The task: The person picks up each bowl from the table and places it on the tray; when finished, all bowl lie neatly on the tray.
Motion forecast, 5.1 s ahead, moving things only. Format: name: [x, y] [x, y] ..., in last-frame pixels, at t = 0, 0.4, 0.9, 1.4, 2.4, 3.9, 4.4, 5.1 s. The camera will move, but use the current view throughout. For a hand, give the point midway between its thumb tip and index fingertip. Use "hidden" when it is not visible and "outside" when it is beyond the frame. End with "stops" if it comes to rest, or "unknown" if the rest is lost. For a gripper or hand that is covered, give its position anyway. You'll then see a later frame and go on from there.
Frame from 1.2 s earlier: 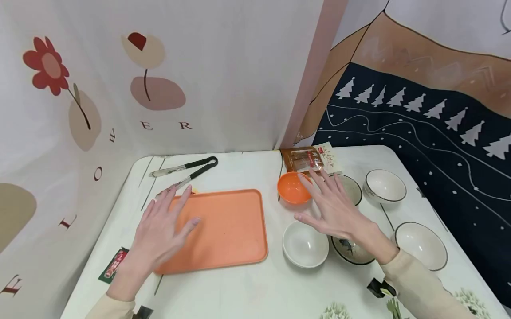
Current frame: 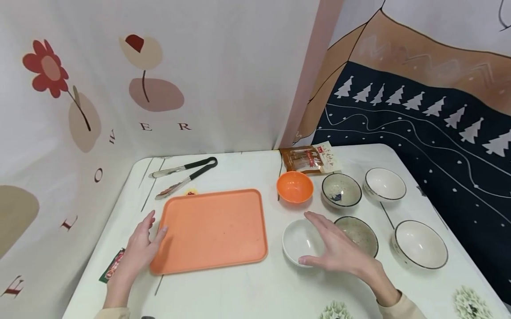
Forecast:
plain white bowl: [304, 244] [304, 244] [303, 243] [296, 241] [234, 227] [162, 254] stops
right hand: [295, 235] [297, 245] [295, 243] [288, 241] [226, 227] [152, 255] [155, 253] [224, 185]

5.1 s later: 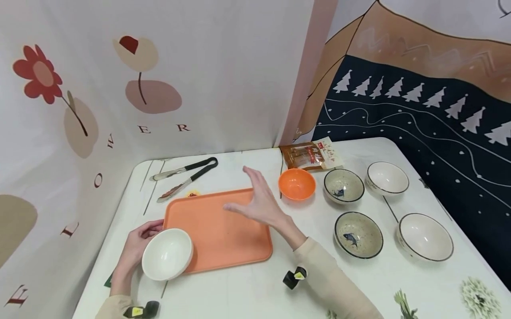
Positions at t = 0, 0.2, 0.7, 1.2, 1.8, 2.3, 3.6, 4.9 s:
small orange bowl: [297, 185] [297, 185] [297, 185] [295, 184] [296, 184] [289, 179] [214, 198] [177, 206]
right hand: [226, 186] [244, 176] [278, 169] [290, 180] [292, 185] [283, 180] [209, 197] [170, 206]

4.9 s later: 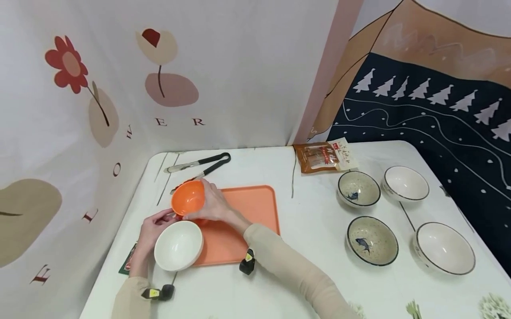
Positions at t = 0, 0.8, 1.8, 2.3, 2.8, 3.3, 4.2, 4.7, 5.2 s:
gray-green bowl with fish design: [373, 241] [373, 241] [373, 241] [373, 241] [373, 241] [373, 241] [370, 239] [355, 231] [328, 224]
right hand: [183, 198] [201, 188] [291, 180] [339, 191] [364, 214] [368, 234] [365, 240] [349, 230] [322, 223]

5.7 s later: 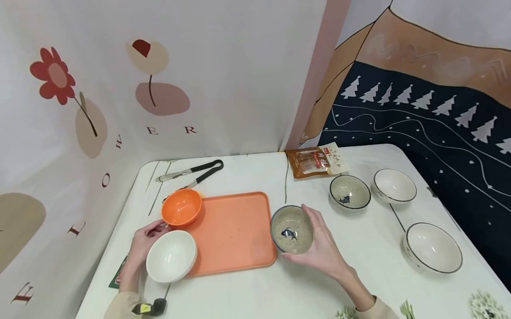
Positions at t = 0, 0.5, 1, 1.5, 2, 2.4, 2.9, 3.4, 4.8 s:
gray-green bowl with fish design: [292, 230] [260, 237] [237, 241] [222, 245] stops
right hand: [286, 229] [252, 236] [229, 240] [215, 244] [211, 247] [211, 248] [235, 220] [282, 190] [348, 189]

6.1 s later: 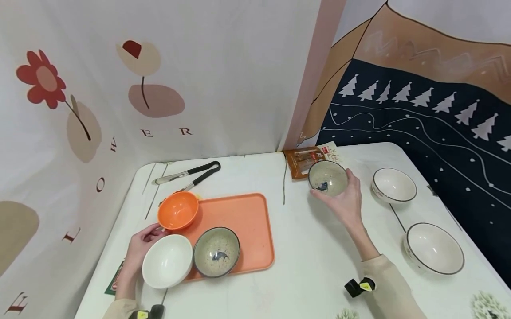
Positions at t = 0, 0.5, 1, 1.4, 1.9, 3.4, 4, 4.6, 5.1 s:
gray-green bowl with fish design: [328, 179] [295, 179] [268, 185] [247, 193] [226, 200] [217, 207] stops
right hand: [324, 180] [290, 178] [263, 184] [242, 193] [220, 199] [214, 201] [251, 188] [305, 183] [358, 185]

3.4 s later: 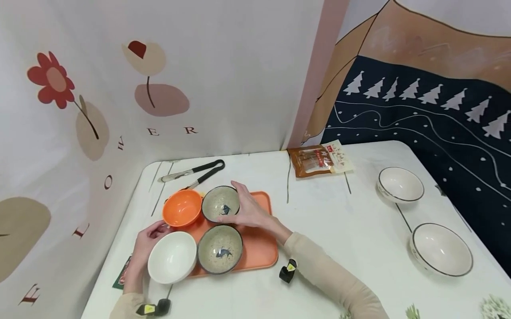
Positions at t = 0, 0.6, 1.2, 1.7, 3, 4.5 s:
cream bowl with dark rim: [442, 250] [442, 250] [442, 250] [442, 250] [441, 247] [389, 227]
right hand: [218, 199] [254, 186] [308, 181] [363, 184] [441, 241] [385, 227]

